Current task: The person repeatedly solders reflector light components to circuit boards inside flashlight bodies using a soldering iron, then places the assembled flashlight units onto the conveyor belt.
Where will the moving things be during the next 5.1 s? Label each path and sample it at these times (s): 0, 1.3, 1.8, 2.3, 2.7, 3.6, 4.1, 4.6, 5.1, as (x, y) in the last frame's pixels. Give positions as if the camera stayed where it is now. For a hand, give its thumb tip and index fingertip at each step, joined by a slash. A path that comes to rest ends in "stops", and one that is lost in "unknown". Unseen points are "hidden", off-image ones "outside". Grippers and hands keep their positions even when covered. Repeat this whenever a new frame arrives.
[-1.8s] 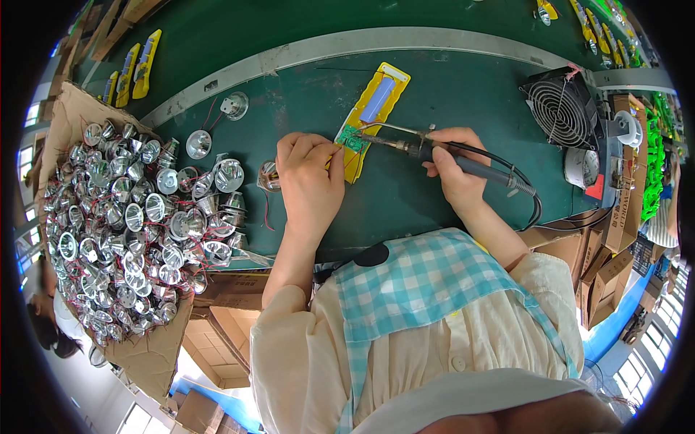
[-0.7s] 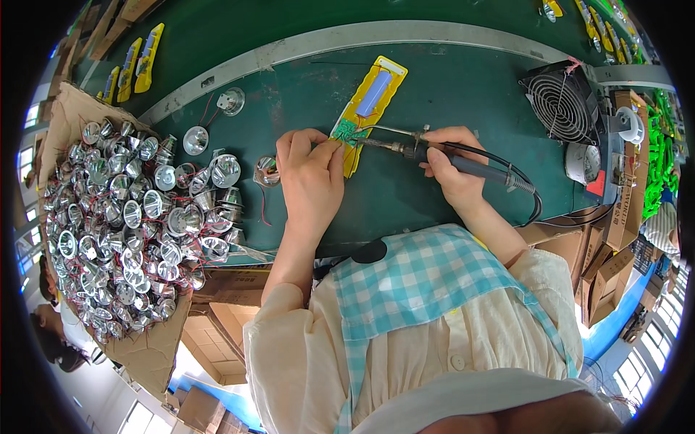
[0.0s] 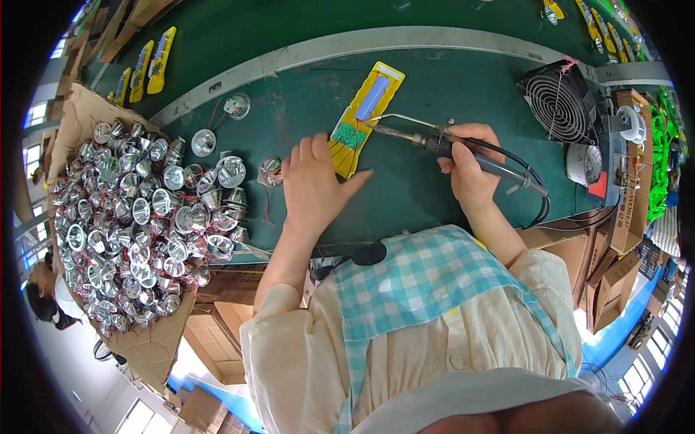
soldering iron: (458, 152) (499, 145) (494, 156) (468, 159) (455, 163) (455, 158) (458, 158) (455, 158) (444, 158)
yellow flashlight body: (161, 60) (300, 60) (374, 121) stops
silver reflector cup: (203, 142) (203, 142) (203, 142) (203, 142) (203, 142) (203, 142) (203, 142) (327, 165) hidden
left hand: (359, 165)/(327, 139) (290, 111)/(266, 92) (209, 105)/(195, 104) (316, 140)/(312, 138) (351, 157)/(348, 154) unknown
right hand: (456, 147)/(456, 134) (503, 137)/(503, 122) (496, 146)/(498, 130) (471, 156)/(470, 139) (446, 159)/(447, 142) (448, 153)/(449, 139) (452, 153)/(454, 139) (445, 152)/(446, 138) (434, 151)/(435, 137)

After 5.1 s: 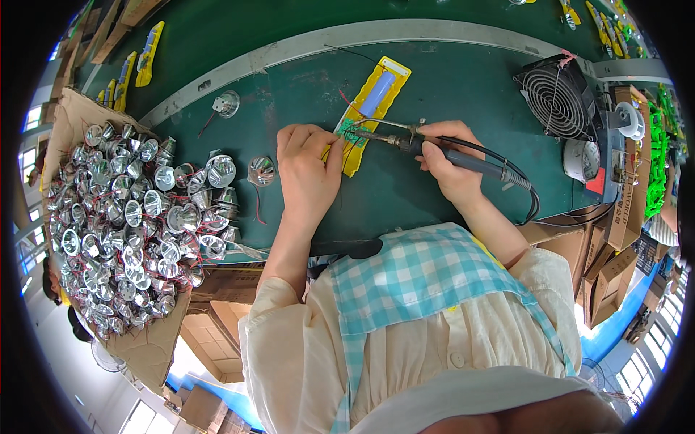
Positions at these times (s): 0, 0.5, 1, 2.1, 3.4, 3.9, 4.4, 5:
soldering iron: (439, 152) (446, 149) (480, 142) (477, 121) (469, 117) (469, 124) (466, 122) (474, 125)
yellow flashlight body: (368, 113) (368, 113) outside outside stops
left hand: (339, 143)/(335, 142) (338, 144)/(334, 139) (330, 27)/(300, 30) (285, 136)/(263, 127) (334, 150)/(321, 134) (338, 157)/(324, 141) (337, 160)/(325, 142) (343, 167)/(325, 138)
right hand: (429, 145)/(430, 131) (436, 146)/(438, 130) (482, 135)/(485, 121) (472, 112)/(472, 103) (468, 109)/(466, 101) (473, 117)/(471, 109) stops

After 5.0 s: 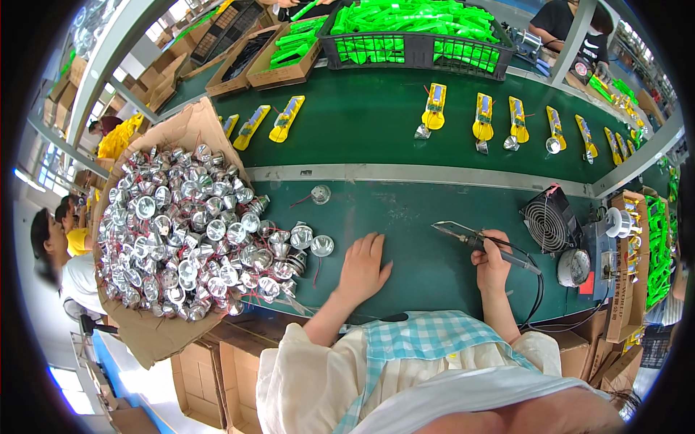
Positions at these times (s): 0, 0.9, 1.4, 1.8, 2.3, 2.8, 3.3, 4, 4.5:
soldering iron: (486, 245) (496, 247) (495, 254) (492, 252) (489, 252) (459, 254) (448, 252) stops
yellow flashlight body: (287, 118) (348, 126) (403, 220) stops
silver reflector cup: (320, 194) (320, 194) (320, 194) (352, 210) (347, 226) hidden hidden hidden hidden
left hand: (390, 264)/(384, 240) (341, 151)/(325, 143) (344, 202)/(319, 185) (350, 213)/(356, 197) (353, 207)/(347, 203) (378, 241)/(377, 238) (379, 237)/(377, 235) stops
right hand: (489, 240)/(489, 234) (501, 245)/(503, 239) (501, 250)/(502, 242) (497, 246)/(498, 238) (494, 248)/(494, 240) (453, 251)/(454, 240) (439, 249)/(442, 238) stops

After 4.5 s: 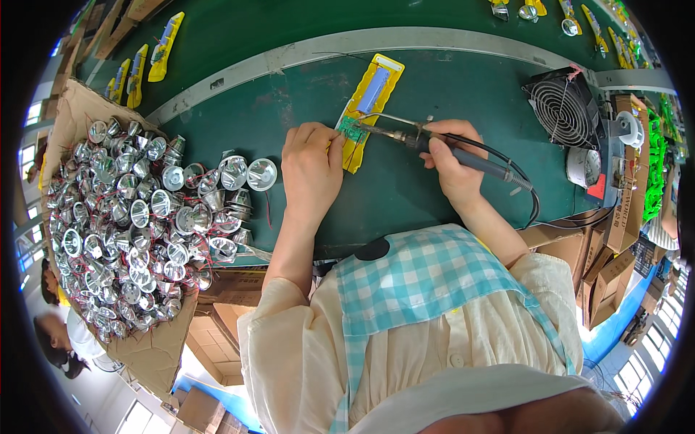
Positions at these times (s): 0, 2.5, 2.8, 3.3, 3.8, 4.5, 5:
soldering iron: (441, 149) (461, 146) (490, 149) (507, 144) (501, 144) (506, 156) (497, 155)
yellow flashlight body: (368, 111) (368, 111) (361, 42) outside stops
yellow flashlight body: (165, 47) (165, 47) (165, 47) (165, 47) (198, 23) (384, 120) (384, 120)
left hand: (339, 138)/(337, 139) (360, 155)/(331, 135) (357, 85)/(328, 75) outside (208, 44)/(185, 46) (203, 128)/(181, 129) (175, 112)/(172, 115)
right hand: (432, 144)/(434, 129) (454, 142)/(455, 128) (490, 143)/(492, 130) (513, 140)/(514, 126) (508, 141)/(509, 128) (516, 152)/(514, 134) (506, 149)/(506, 132)

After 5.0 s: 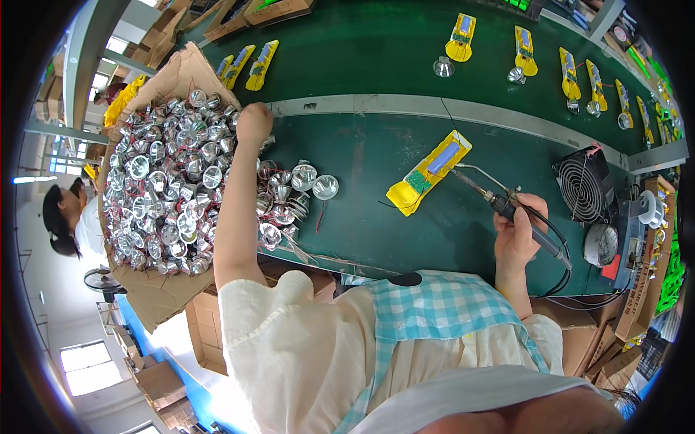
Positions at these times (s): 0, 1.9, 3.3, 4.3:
soldering iron: (514, 214) (484, 216) (481, 218) (507, 213)
right hand: (521, 210)/(525, 196) (482, 211)/(487, 199) (474, 214)/(479, 202) (512, 211)/(515, 199)

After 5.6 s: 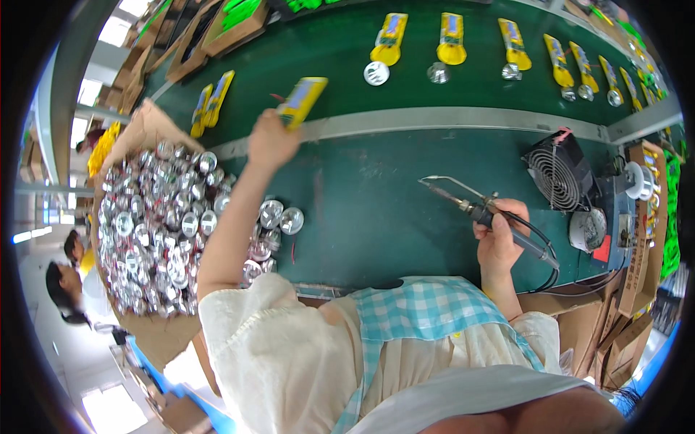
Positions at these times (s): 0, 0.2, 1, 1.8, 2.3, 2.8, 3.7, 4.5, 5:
soldering iron: (492, 221) (491, 219) (478, 215) (448, 231) (443, 230) (449, 231) (442, 227) stops
yellow flashlight body: (301, 103) (385, 176) (394, 188) stops
silver reflector cup: hidden hidden (209, 224) (335, 221) hidden hidden hidden hidden hidden
left hand: (297, 130)/(276, 120) (370, 207)/(353, 182) (227, 218)/(224, 217) (350, 214)/(348, 211) (364, 217)/(363, 214) (363, 217)/(363, 214) (362, 209)/(360, 208) stops
right hand: (498, 216)/(501, 204) (501, 215)/(501, 200) (484, 207)/(484, 196) (442, 225)/(444, 213) (434, 227)/(437, 214) (442, 227)/(445, 215) (433, 224)/(436, 210) stops

